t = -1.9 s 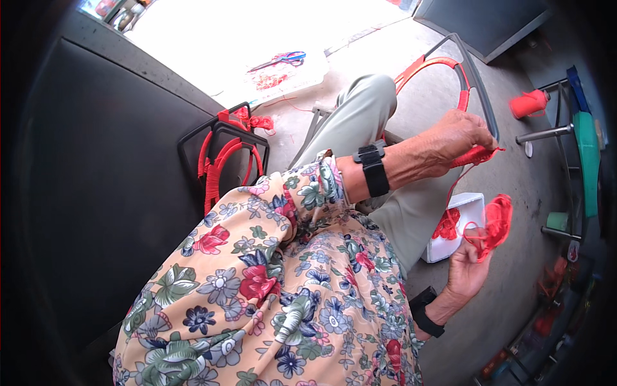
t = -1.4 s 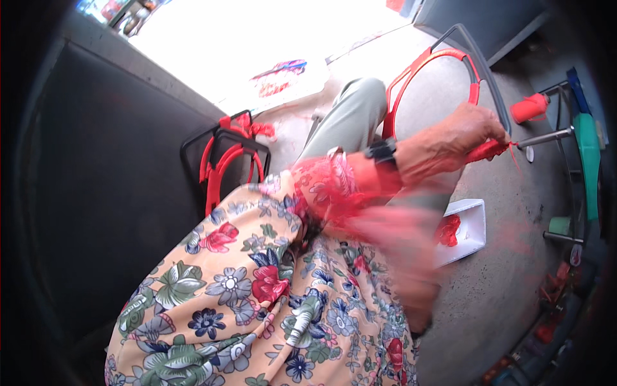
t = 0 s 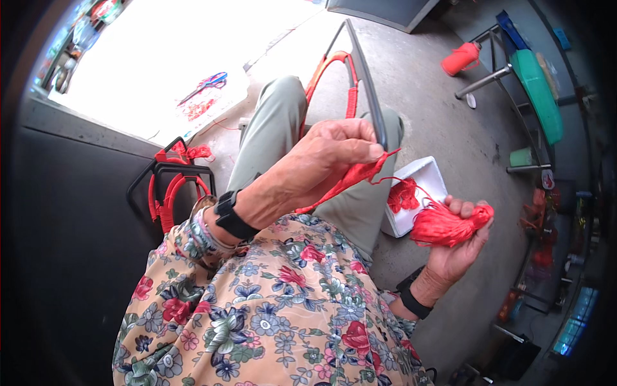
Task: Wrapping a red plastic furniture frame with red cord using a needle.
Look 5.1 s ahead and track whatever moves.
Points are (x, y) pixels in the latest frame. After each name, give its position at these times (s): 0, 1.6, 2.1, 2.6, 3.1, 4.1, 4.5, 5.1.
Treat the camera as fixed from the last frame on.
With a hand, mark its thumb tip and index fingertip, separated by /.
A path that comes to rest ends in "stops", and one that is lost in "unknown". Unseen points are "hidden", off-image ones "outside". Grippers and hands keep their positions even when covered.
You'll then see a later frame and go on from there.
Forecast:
dark chair frame with red-wrapped ring: (353, 104) (383, 169) (384, 164) (384, 150) (376, 148) (370, 147) (371, 160) (373, 167)
bundle of red cord: (449, 225) (402, 257) (402, 252) (468, 309) (447, 261) (394, 238) (401, 236) (402, 236)
left hand: (378, 147)/(376, 148) (397, 221)/(396, 228) (398, 220)/(392, 226) (399, 195)/(394, 202) (383, 203)/(385, 197) (381, 205)/(376, 202) (380, 214)/(380, 214) (385, 222)/(393, 223)
right hand: (494, 222)/(478, 202) (404, 243)/(413, 235) (394, 236)/(406, 230) (494, 339)/(494, 295) (451, 244)/(447, 240) (383, 218)/(393, 204) (395, 214)/(396, 209) (395, 214)/(397, 210)

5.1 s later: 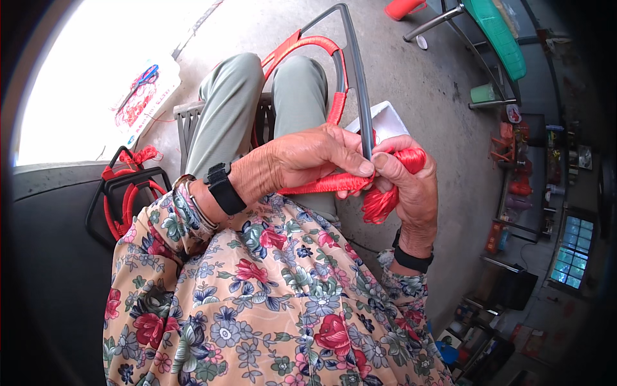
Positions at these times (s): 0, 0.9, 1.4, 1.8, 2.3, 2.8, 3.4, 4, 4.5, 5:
dark chair frame with red-wrapped ring: (337, 106) (329, 98) (324, 97) (324, 100) stops
bundle of red cord: (391, 181) (512, 218) (492, 191) (503, 211) (475, 222) (469, 227) (458, 202) (328, 136) (319, 146) (304, 146)
left hand: (367, 168)/(377, 168) (362, 164)/(357, 163) (331, 173)/(349, 139) (337, 202)/(336, 174) (340, 201)/(346, 182) (386, 254)/(416, 184) (312, 235)/(316, 225) (318, 148)/(325, 131) (311, 145)/(311, 129) (298, 150)/(289, 133)
right hand: (377, 157)/(378, 153) (567, 217)/(567, 152) (545, 165)/(525, 126) (554, 179)/(539, 145) (539, 178)/(521, 131) (542, 189)/(528, 138) (486, 188)/(477, 176) (328, 153)/(330, 132) (342, 152)/(344, 142) (306, 213)/(298, 189)

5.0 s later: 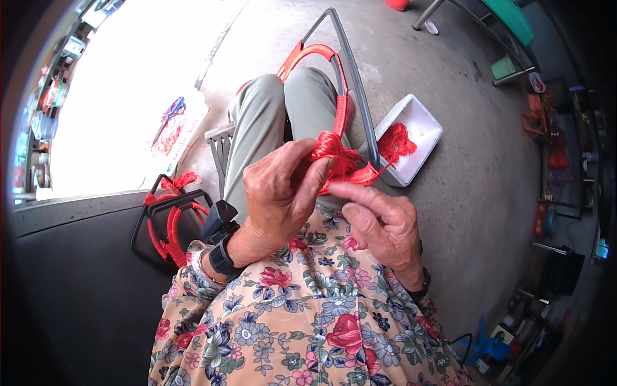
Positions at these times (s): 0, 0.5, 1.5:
bundle of red cord: (333, 154) (342, 173) (509, 276)
left hand: (326, 159)/(315, 144) (337, 199)/(332, 178) (337, 198)/(332, 202)
right hand: (343, 220)/(333, 197) (340, 201)/(350, 164) (536, 292)/(527, 279)

